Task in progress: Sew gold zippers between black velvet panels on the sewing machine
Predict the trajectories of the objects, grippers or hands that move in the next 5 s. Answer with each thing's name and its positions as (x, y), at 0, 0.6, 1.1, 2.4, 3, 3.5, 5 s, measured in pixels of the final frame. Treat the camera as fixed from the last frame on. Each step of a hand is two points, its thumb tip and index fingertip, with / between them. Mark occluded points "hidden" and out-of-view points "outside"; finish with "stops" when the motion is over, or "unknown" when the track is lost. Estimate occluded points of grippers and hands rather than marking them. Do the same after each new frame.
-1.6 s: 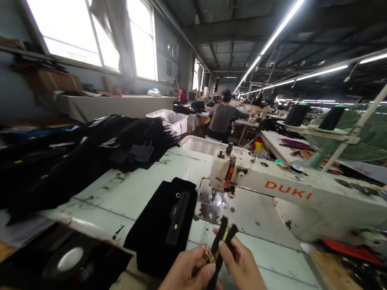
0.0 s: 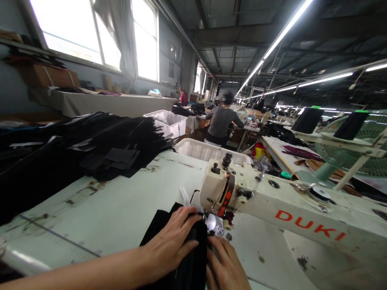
gold zipper with black tape: (209, 266) (204, 263) (206, 262) (207, 254) (201, 275) (210, 279) outside
black velvet panel with leather trim and gold ring: (174, 254) (169, 248) (171, 248) (173, 240) (158, 272) (166, 249) (151, 289)
left hand: (193, 241)/(203, 219) (198, 275)/(208, 236) (198, 276)/(207, 234) (199, 259)/(208, 225) outside/(203, 271) (163, 245)/(150, 272) outside
right hand: (209, 256)/(203, 246) (209, 260)/(203, 246) (209, 260)/(203, 246) (209, 248)/(204, 232) outside/(208, 264) outside unknown

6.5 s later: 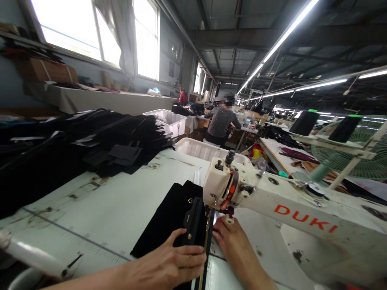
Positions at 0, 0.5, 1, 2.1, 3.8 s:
gold zipper with black tape: (206, 248) (205, 253) (203, 263) (205, 250) (208, 215)
black velvet panel with leather trim and gold ring: (173, 232) (172, 237) (171, 241) (172, 235) (186, 196)
left hand: outside/(219, 276) outside/(212, 285) outside/(216, 285) outside/(210, 280) (201, 265)/(213, 223)
right hand: (218, 230)/(213, 227) (220, 221)/(218, 226) (219, 219)/(217, 220) (219, 234)/(209, 222) (220, 238)/(209, 224)

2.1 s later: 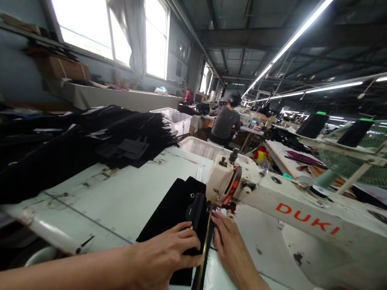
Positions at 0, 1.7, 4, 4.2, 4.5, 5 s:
gold zipper with black tape: (206, 243) (210, 211) (200, 257) (208, 255) (207, 254) (204, 243)
black velvet panel with leather trim and gold ring: (175, 226) (189, 191) (236, 265) (240, 266) (242, 264) (235, 248)
plain black velvet panel: hidden hidden (160, 235) (165, 239) (174, 243) (174, 233)
left hand: outside/(210, 270) (201, 256)/(215, 219) (166, 269)/(168, 276) unknown
right hand: (220, 230)/(210, 218) (220, 234)/(210, 220) (206, 260)/(202, 238) (210, 259)/(203, 240) (210, 258)/(206, 240) (212, 235)/(209, 218)

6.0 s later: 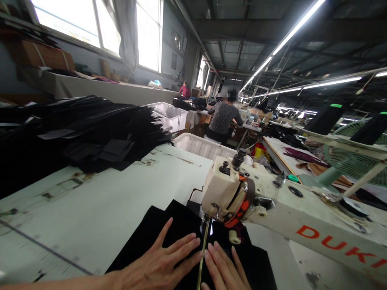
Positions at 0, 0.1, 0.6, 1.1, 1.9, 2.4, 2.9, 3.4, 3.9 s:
gold zipper with black tape: (202, 259) (203, 259) (203, 256) (203, 256) (205, 257) (203, 289) outside outside outside
black velvet panel with leather trim and gold ring: (241, 266) (241, 265) (241, 262) (241, 262) (244, 263) outside outside outside outside
plain black velvet panel: (160, 254) (162, 253) (163, 250) (163, 250) (167, 247) (154, 285) outside outside outside
left hand: (173, 287)/(212, 256) (174, 285)/(213, 255) (178, 279)/(214, 251) (182, 281)/(211, 249) (181, 280)/(211, 237) outside/(209, 251) outside outside outside
right hand: (205, 276)/(204, 254) (206, 275)/(205, 252) (205, 275)/(205, 251) (204, 275)/(204, 250) (210, 257)/(206, 236) (215, 266)/(208, 243) outside outside outside

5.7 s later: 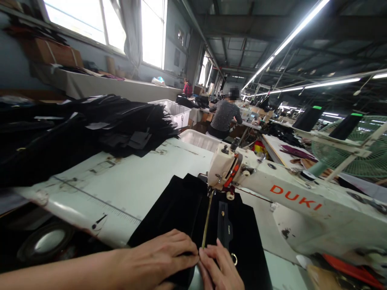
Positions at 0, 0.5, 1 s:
gold zipper with black tape: (206, 230) (207, 216) (208, 205)
black velvet panel with leather trim and gold ring: (239, 242) (236, 225) (234, 212)
plain black velvet panel: (171, 226) (177, 209) (182, 196)

